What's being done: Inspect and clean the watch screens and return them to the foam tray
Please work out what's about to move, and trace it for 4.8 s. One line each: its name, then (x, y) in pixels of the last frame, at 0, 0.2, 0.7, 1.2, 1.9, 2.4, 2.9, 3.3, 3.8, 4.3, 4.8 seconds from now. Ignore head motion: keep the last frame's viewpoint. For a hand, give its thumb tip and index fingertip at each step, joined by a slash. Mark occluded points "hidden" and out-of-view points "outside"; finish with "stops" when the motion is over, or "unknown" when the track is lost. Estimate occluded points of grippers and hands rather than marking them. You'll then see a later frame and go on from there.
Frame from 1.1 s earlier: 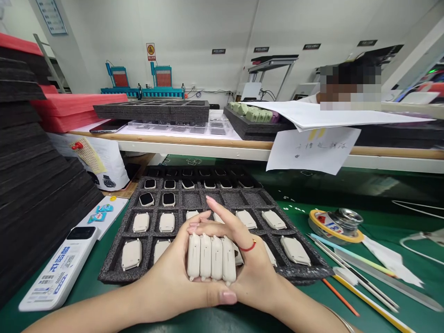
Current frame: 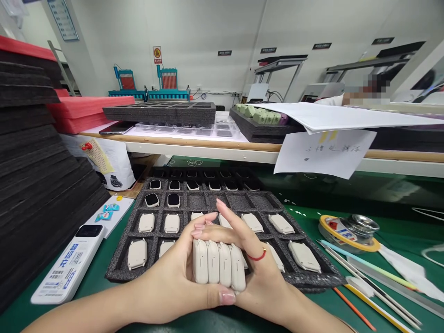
beige smartwatch body: (237, 267) (238, 269) (228, 270) (234, 264) (242, 260) (237, 262) (233, 267) (225, 265) (230, 271) (235, 261) (215, 248)
beige smartwatch body: (225, 265) (225, 266) (218, 263) (223, 264) (229, 257) (225, 258) (220, 258) (213, 262) (217, 271) (223, 262) (203, 248)
beige smartwatch body: (213, 262) (213, 263) (206, 260) (211, 265) (217, 253) (212, 250) (208, 254) (202, 259) (204, 275) (212, 265) (194, 248)
beige smartwatch body: (201, 261) (200, 263) (195, 258) (199, 273) (205, 253) (201, 248) (197, 253) (192, 255) (191, 278) (201, 272) (186, 246)
left hand: (238, 298)/(216, 216) (239, 305)/(217, 218) (243, 298)/(231, 245) (226, 279)/(237, 253) (234, 280)/(231, 246) (228, 260)/(225, 240) (229, 268)/(222, 236) (240, 289)/(224, 239) (230, 300)/(226, 244) (233, 304)/(222, 224) (209, 231)/(220, 234)
right hand: (201, 292)/(223, 202) (205, 298)/(223, 202) (206, 304)/(212, 228) (201, 295)/(198, 206) (204, 273)/(227, 194) (206, 267)/(222, 198) (205, 275)/(218, 205) (203, 277)/(211, 220) (241, 240)/(216, 200) (198, 293)/(208, 202) (211, 268)/(212, 241)

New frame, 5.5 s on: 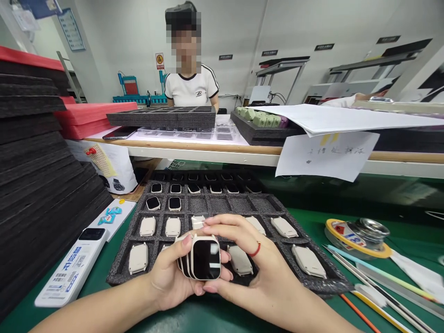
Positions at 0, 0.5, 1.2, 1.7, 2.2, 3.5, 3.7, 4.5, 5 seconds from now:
beige smartwatch body: (206, 259) (209, 261) (216, 255) (210, 257) (254, 194) (260, 202) stops
beige smartwatch body: (191, 260) (192, 262) (200, 252) (194, 261) (210, 256) (208, 256) (210, 260) (205, 257) (205, 259)
beige smartwatch body: (185, 261) (187, 263) (192, 256) (188, 262) (195, 251) (194, 258) stops
beige smartwatch body: (180, 262) (181, 264) (185, 255) (184, 262) (187, 249) (188, 260) stops
left hand: (192, 235)/(214, 239) (195, 235)/(212, 241) (202, 233)/(211, 235) (199, 230)/(220, 246) (213, 240)/(217, 238) (203, 225)/(216, 252) (206, 229)/(219, 250) (202, 227)/(217, 249) (203, 226)/(216, 250)
right hand: (205, 285)/(207, 231) (240, 279)/(219, 269) (203, 282)/(207, 236) (207, 282)/(205, 235) (251, 202)/(250, 189) (211, 274)/(217, 265) (222, 246)/(227, 253) (229, 283)/(205, 276) (227, 281)/(208, 277)

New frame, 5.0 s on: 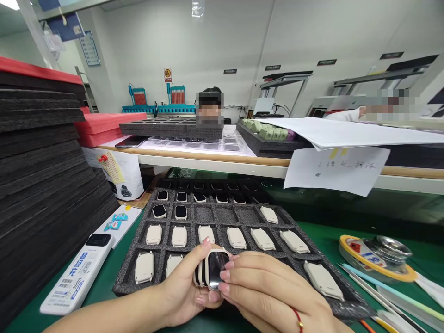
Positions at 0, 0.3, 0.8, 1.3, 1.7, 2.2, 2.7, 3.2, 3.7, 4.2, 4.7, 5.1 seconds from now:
beige smartwatch body: (218, 270) (217, 269) (222, 270) (222, 264) (245, 199) (248, 214) stops
beige smartwatch body: (204, 272) (202, 271) (206, 270) (202, 268) (204, 255) (218, 263) (220, 268) (221, 266) (220, 270) (221, 271) (223, 211) (227, 213)
beige smartwatch body: (197, 274) (196, 273) (198, 267) (196, 272) (196, 268) (201, 271) (203, 273) (203, 274) (204, 274) (202, 274) (208, 263) (221, 269)
left hand: (212, 236)/(225, 262) (212, 236)/(225, 261) (215, 240)/(227, 268) (213, 239)/(224, 253) (210, 232)/(220, 250) (213, 232)/(230, 262) (213, 234)/(234, 260) (214, 234)/(233, 262) (216, 236)/(231, 263) (215, 233)/(232, 262) (215, 233)/(229, 258) (217, 236)/(236, 266)
right hand: (239, 295)/(220, 290) (239, 295)/(222, 291) (218, 298)/(214, 251) (225, 281)/(219, 240) (245, 208)/(240, 194) (225, 298)/(228, 266) (253, 240)/(254, 251) (244, 268)/(235, 264) (217, 295)/(214, 256) (218, 291)/(216, 249) (226, 211)/(221, 198) (227, 288)/(229, 262)

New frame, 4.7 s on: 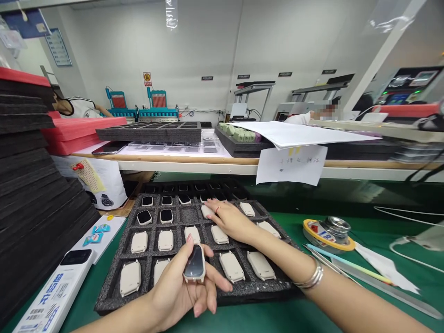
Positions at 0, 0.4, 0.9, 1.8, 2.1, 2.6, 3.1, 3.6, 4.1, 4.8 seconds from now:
beige smartwatch body: (194, 263) (207, 267) (209, 266) (207, 261) (213, 268) (207, 261) (187, 214) stops
stack of beige smartwatch bodies: (166, 216) (166, 216) (166, 216) (166, 216) (166, 216) (166, 216) (166, 216) (164, 215) (139, 208) (164, 198)
left hand: (199, 233)/(214, 255) (200, 235)/(220, 261) (201, 236)/(225, 256) (199, 235)/(220, 253) (202, 236)/(218, 257) (199, 233)/(215, 254) (226, 268)/(220, 280) (223, 269)/(221, 280) (218, 272)/(222, 280) (217, 268)/(223, 276)
right hand: (209, 210)/(205, 199) (212, 283)/(212, 258) (234, 227)/(237, 236) (213, 287)/(204, 273) (205, 289)/(201, 247) (210, 272)/(200, 239) (189, 215)/(184, 207) (162, 219)/(163, 210) (139, 211)/(139, 203) (160, 199)/(161, 195)

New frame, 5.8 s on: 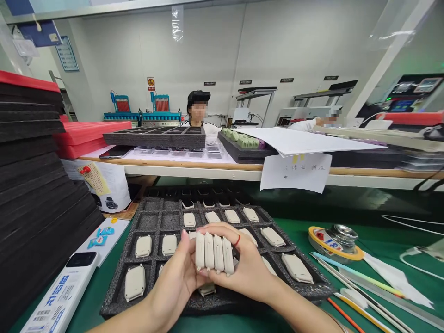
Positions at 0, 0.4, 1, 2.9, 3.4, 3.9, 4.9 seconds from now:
stack of beige smartwatch bodies: (214, 253) (217, 257) (213, 258) hidden (226, 268) (224, 269) (219, 272)
white cleaning cloth: (390, 276) (390, 276) (390, 276) (348, 222) (356, 232) (219, 267) (210, 262)
left hand: (196, 231)/(217, 239) (202, 233)/(221, 241) (214, 244)/(219, 241) unknown
right hand: (204, 267)/(201, 233) (203, 278)/(202, 219) (199, 279)/(197, 242) (353, 224)/(354, 220) (344, 222)/(349, 224) (230, 273)/(225, 277) (215, 269)/(213, 273)

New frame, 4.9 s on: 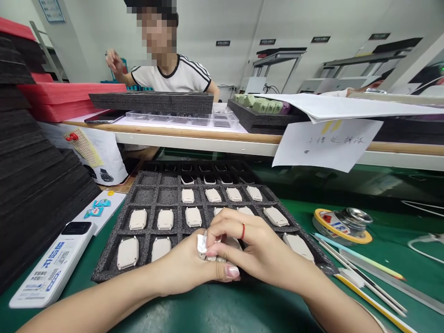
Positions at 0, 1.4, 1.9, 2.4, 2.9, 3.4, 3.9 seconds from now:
white cleaning cloth: (203, 244) (292, 201) (358, 210) (259, 220) (207, 240) (209, 238) (206, 246)
right hand: (209, 248)/(207, 251) (299, 200)/(292, 197) (355, 206)/(360, 207) (269, 220)/(267, 223) (216, 242)/(210, 247) (215, 243)/(209, 247) (212, 249)/(208, 253)

